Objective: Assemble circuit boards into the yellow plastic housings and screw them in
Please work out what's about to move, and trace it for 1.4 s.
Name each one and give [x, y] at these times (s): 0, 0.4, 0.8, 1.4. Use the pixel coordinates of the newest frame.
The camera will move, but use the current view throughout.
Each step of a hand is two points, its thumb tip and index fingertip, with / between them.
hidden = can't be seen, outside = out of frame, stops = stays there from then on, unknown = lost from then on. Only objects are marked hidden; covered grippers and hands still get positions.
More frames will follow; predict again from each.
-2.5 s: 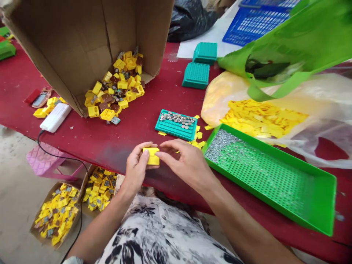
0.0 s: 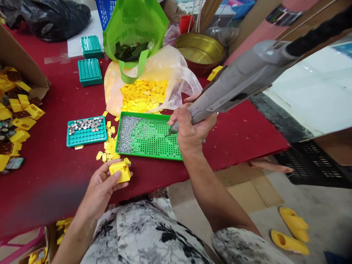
yellow plastic housing: [120, 172] [119, 172] [120, 175] [126, 184]
grey electric screwdriver: [234, 84] [232, 85] [248, 86] [145, 185]
left hand: [124, 171]/[122, 161] [122, 170]/[121, 162] [122, 170]/[122, 163] [127, 184]/[127, 171]
right hand: [179, 104]/[183, 100] [178, 105]/[187, 103] [189, 102]/[196, 103] [122, 213]/[129, 168]

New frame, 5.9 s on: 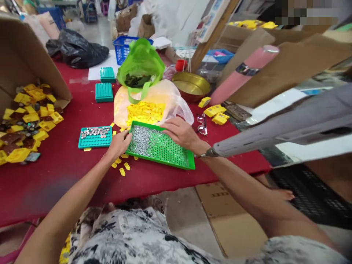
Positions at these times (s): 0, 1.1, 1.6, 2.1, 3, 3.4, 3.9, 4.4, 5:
left hand: [130, 134]/[134, 135] [133, 136]/[137, 139] [133, 135]/[137, 139] [133, 135]/[138, 137] [134, 135]/[138, 138] [134, 135]/[138, 138] [133, 134]/[136, 142] [133, 134]/[132, 143] [133, 132]/[130, 141]
right hand: [163, 132]/[160, 129] [141, 154]/[140, 158] [178, 162]/[180, 168] [145, 136]/[139, 137] [153, 146]/[153, 143] [188, 167]/[185, 168] [137, 140]/[135, 139] [156, 148]/[162, 149] [179, 144]/[180, 147]

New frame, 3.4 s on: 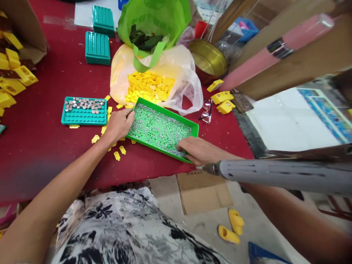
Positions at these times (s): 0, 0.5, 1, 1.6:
left hand: [133, 113]/[136, 118] [132, 113]/[133, 122] [132, 112]/[129, 123] [132, 110]/[127, 121]
right hand: [186, 153]/[182, 154] [136, 120]/[133, 119] [157, 132]/[162, 133] [183, 129]/[181, 132]

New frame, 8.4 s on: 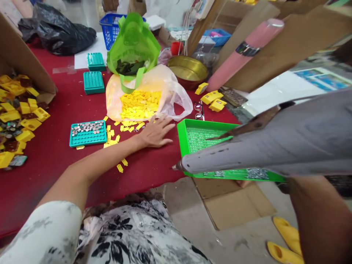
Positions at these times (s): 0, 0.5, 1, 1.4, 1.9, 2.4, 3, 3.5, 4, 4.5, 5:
green perforated screw tray: hidden hidden [158, 153] [160, 142] stops
left hand: [169, 137]/[172, 122] [143, 108]/[147, 106] [127, 140]/[128, 134] [145, 191]/[136, 150] [139, 176]/[143, 161] [140, 178]/[144, 174] [142, 172]/[145, 168] [138, 168]/[141, 165] [132, 167]/[136, 164] stops

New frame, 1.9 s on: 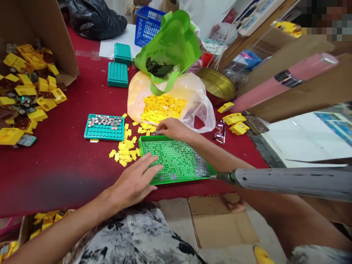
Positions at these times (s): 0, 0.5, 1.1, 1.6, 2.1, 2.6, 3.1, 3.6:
left hand: [152, 183]/[161, 169] [155, 186]/[160, 182] [157, 180]/[161, 177] [153, 175]/[158, 172] [147, 172]/[152, 170] stops
right hand: [158, 133]/[157, 133] [151, 137]/[154, 134] [165, 127]/[164, 128] [185, 148]/[184, 149] [174, 155]/[173, 157] [180, 165]/[177, 167] [191, 158]/[189, 160] [188, 159]/[190, 163]

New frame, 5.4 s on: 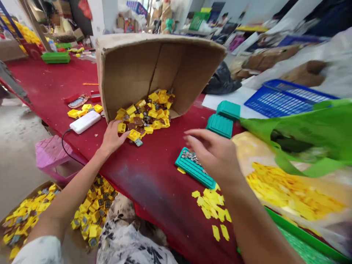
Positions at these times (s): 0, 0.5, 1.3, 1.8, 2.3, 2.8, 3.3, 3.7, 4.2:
bunch of yellow housings and circuit boards: [144, 117] [147, 119] [148, 146] stops
yellow housing with wired circuit board: hidden hidden hidden [138, 137] [138, 137] [154, 129] [186, 172] [176, 183] [179, 176]
yellow plastic housing: [134, 135] [134, 135] [134, 135] [134, 135] [133, 164] [131, 158] [134, 161] stops
left hand: [128, 132]/[123, 122] [136, 105]/[133, 102] [158, 130]/[150, 135] [129, 152]/[128, 142] [130, 168]/[132, 159] [129, 161]/[131, 152] [155, 184]/[161, 181] [175, 195]/[181, 168] [180, 177]/[181, 171]
right hand: [187, 138]/[182, 136] [165, 104]/[170, 104] [164, 136]/[170, 141] [172, 143]/[178, 137] [141, 156]/[140, 147] [147, 132]/[151, 126] [181, 173]/[187, 166] [174, 189]/[171, 169] [187, 169]/[183, 167]

